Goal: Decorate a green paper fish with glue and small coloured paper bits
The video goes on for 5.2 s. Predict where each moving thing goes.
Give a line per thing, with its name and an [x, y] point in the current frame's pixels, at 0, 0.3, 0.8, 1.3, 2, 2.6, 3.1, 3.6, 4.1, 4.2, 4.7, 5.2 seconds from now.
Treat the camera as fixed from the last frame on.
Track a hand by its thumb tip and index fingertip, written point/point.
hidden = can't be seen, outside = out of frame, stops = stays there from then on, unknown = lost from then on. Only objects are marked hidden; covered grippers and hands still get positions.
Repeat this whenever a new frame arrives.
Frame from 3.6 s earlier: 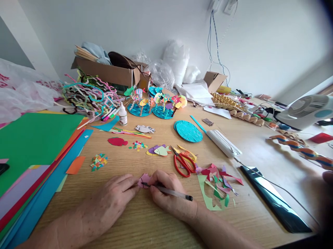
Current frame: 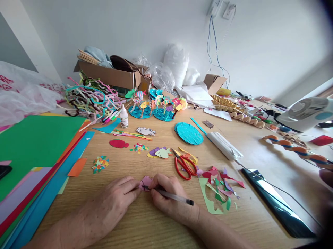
black ink pen: [168, 195] [168, 195] [168, 195] [168, 195] [168, 195] [168, 195] [168, 195] [168, 195] [168, 194] [168, 195] [174, 184] [164, 183]
left hand: [127, 192]/[144, 192] [127, 192]/[146, 192] [127, 192]/[144, 192] [127, 193]/[145, 193] [127, 192]/[145, 191] [128, 192]/[145, 192] [127, 192]/[145, 192] [126, 193]/[145, 192] [126, 193]/[146, 191] [126, 193]/[146, 192] [128, 191]/[149, 191] [127, 185]/[141, 179]
right hand: [155, 191]/[151, 194] [154, 191]/[152, 194] [154, 191]/[152, 194] [154, 191]/[152, 194] [154, 190]/[152, 193] [154, 191]/[152, 193] [155, 191]/[152, 194] [154, 191]/[152, 193] [154, 191]/[152, 194] [154, 191]/[152, 194] [158, 178]/[157, 180] [157, 188]/[150, 177]

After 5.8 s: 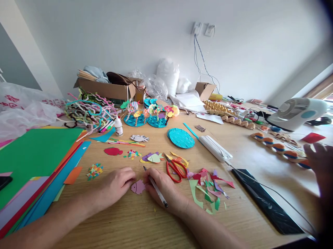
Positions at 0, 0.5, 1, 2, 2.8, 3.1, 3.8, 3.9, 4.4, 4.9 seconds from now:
black ink pen: [156, 187] [151, 189] [162, 186] [156, 196] stops
left hand: [131, 179]/[136, 186] [110, 196]/[135, 193] [113, 195]/[135, 190] [122, 198]/[139, 188] [121, 197]/[142, 188] [122, 197]/[142, 188] [121, 196]/[139, 190] stops
right hand: [151, 187]/[146, 183] [146, 183]/[139, 183] [148, 179]/[145, 186] [145, 191]/[142, 190] [143, 191]/[139, 192] [142, 191]/[140, 192] [144, 192]/[141, 191] [144, 191]/[141, 191] [147, 189]/[144, 190] [143, 191]/[140, 191]

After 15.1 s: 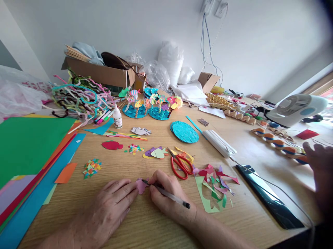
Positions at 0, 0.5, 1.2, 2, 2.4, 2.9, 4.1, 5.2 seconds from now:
left hand: [124, 198]/[143, 192] [124, 198]/[142, 191] [122, 195]/[139, 185] [123, 196]/[138, 187] stops
right hand: [153, 189]/[150, 189] [154, 188]/[151, 189] [154, 193]/[150, 193] stops

